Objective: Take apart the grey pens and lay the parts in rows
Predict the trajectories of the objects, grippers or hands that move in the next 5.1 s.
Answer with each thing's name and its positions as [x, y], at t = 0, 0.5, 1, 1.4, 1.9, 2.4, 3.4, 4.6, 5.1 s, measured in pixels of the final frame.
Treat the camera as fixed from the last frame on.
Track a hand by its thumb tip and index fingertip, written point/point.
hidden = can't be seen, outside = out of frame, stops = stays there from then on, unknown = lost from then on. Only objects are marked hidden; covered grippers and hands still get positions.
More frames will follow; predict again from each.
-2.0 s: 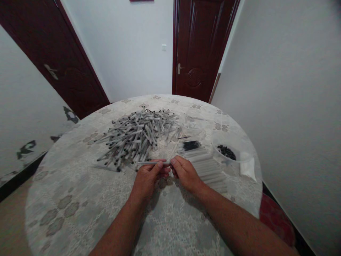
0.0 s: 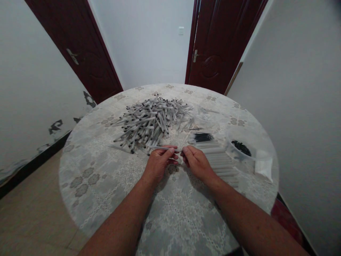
grey pen barrel: [163, 148] [163, 149] [163, 148] [163, 148] [163, 148] [161, 146] [166, 147] [151, 142] [158, 143]
small pen tip: [181, 151] [181, 150] [181, 150] [181, 150] [181, 151] [180, 150] [207, 136] hidden hidden
left hand: [175, 149]/[177, 149] [175, 148]/[176, 148] [174, 148]/[176, 148] [174, 148]/[176, 148] [174, 148]/[176, 148] [168, 144]/[169, 145] [173, 146]/[174, 148] [156, 138]/[158, 142] [163, 142]/[164, 146]
right hand: [184, 148]/[182, 158] [182, 151]/[181, 151] [183, 150]/[181, 150] [182, 151]/[181, 150] [182, 152]/[182, 150] [181, 152]/[181, 150] [209, 139]/[207, 132] [187, 162]/[181, 162] [173, 164]/[165, 162]

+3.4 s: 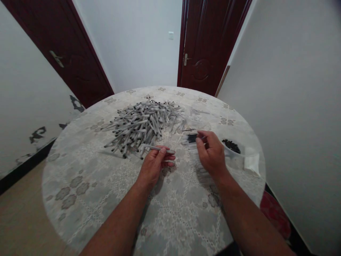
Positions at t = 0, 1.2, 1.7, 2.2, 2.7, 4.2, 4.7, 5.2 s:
grey pen barrel: [159, 149] [144, 145] [151, 146] [151, 144] [160, 149] [205, 140] [200, 146] [199, 147]
thin black ink refill: hidden [164, 152] [160, 156] [184, 131] [190, 129] stops
left hand: [166, 148]/[168, 149] [148, 141]/[151, 145] [156, 145]/[157, 148] [159, 145]/[161, 149] [165, 150]/[168, 151] [173, 157]/[172, 155] [172, 157]/[173, 158] [168, 155]/[170, 156]
right hand: [200, 140]/[198, 132] [181, 162]/[174, 163] [166, 166]/[158, 164] [192, 134]/[186, 133] [195, 133]/[193, 134] [201, 141]/[197, 137] [203, 145]/[199, 144] [204, 146]/[201, 145]

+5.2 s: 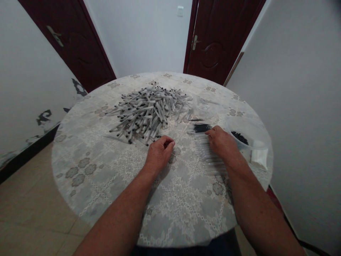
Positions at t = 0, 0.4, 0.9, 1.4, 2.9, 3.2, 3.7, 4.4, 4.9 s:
grey pen barrel: hidden hidden [162, 122] [164, 134] [159, 135] [159, 135] [160, 136] [159, 134] [174, 142]
small pen tip: hidden hidden hidden hidden [179, 140] [179, 139] [180, 139] [211, 125] [202, 128]
left hand: [174, 143]/[176, 144] [165, 137]/[167, 140] [157, 134]/[160, 135] [167, 135]/[170, 140] [170, 136]/[168, 138] [170, 136]/[169, 138] [170, 136]/[169, 138] [169, 134]/[165, 136] [181, 143]/[180, 145]
right hand: [211, 136]/[207, 135] [187, 140]/[183, 135] [168, 131]/[164, 127] [173, 147]/[168, 145] [182, 139]/[179, 143] [180, 141]/[179, 139] [182, 138]/[178, 143] [215, 128]/[210, 125] [205, 131]/[201, 126]

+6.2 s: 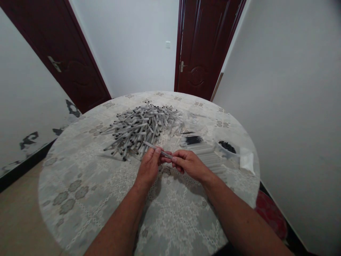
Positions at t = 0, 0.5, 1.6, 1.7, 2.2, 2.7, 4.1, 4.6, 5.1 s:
grey pen barrel: [159, 151] [158, 150] [157, 150] [160, 152] [159, 151] [157, 152] [150, 147] [166, 166] [164, 161]
left hand: [161, 148]/[164, 152] [160, 147]/[163, 151] [160, 148]/[163, 152] [162, 148]/[164, 153] [160, 148]/[163, 153] [160, 148]/[162, 153] [152, 145]/[154, 149] [170, 154]/[172, 160] [173, 156]/[175, 163]
right hand: [171, 159]/[170, 162] [172, 157]/[166, 157] [172, 157]/[168, 160] [172, 159]/[169, 163] [172, 157]/[168, 158] [172, 157]/[167, 156] [177, 155]/[175, 154] [199, 133]/[202, 124] [185, 146]/[180, 145]

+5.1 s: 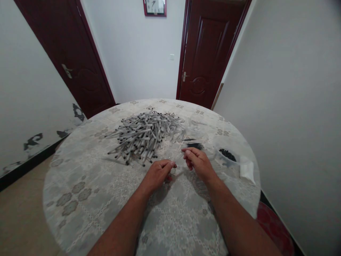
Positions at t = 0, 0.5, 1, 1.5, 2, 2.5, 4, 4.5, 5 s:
grey pen barrel: [166, 166] [163, 164] [160, 166] [162, 167] [163, 166] [157, 162] hidden [164, 161] [179, 159]
thin black ink refill: hidden hidden [179, 155] [174, 158] [176, 157] [204, 143] [189, 140] stops
left hand: [175, 162]/[177, 169] [172, 159]/[174, 166] [170, 159]/[170, 166] [169, 159]/[170, 166] [171, 159]/[172, 167] [168, 158]/[165, 162] unknown
right hand: [186, 152]/[182, 151] [183, 155]/[182, 154] [190, 148]/[190, 149] [181, 155]/[181, 154] [185, 151]/[186, 150] [212, 141]/[214, 141] [193, 143]/[191, 145] [194, 146]/[192, 147] [182, 158]/[179, 156]

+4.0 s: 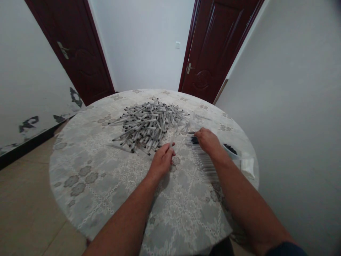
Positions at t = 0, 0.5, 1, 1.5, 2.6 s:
grey pen barrel: hidden [170, 151] [186, 149] [224, 152] [211, 152]
right hand: [198, 136]/[195, 137] [199, 139]/[196, 140] [190, 149]/[186, 147] [229, 151]/[230, 148] [223, 153]/[219, 150]

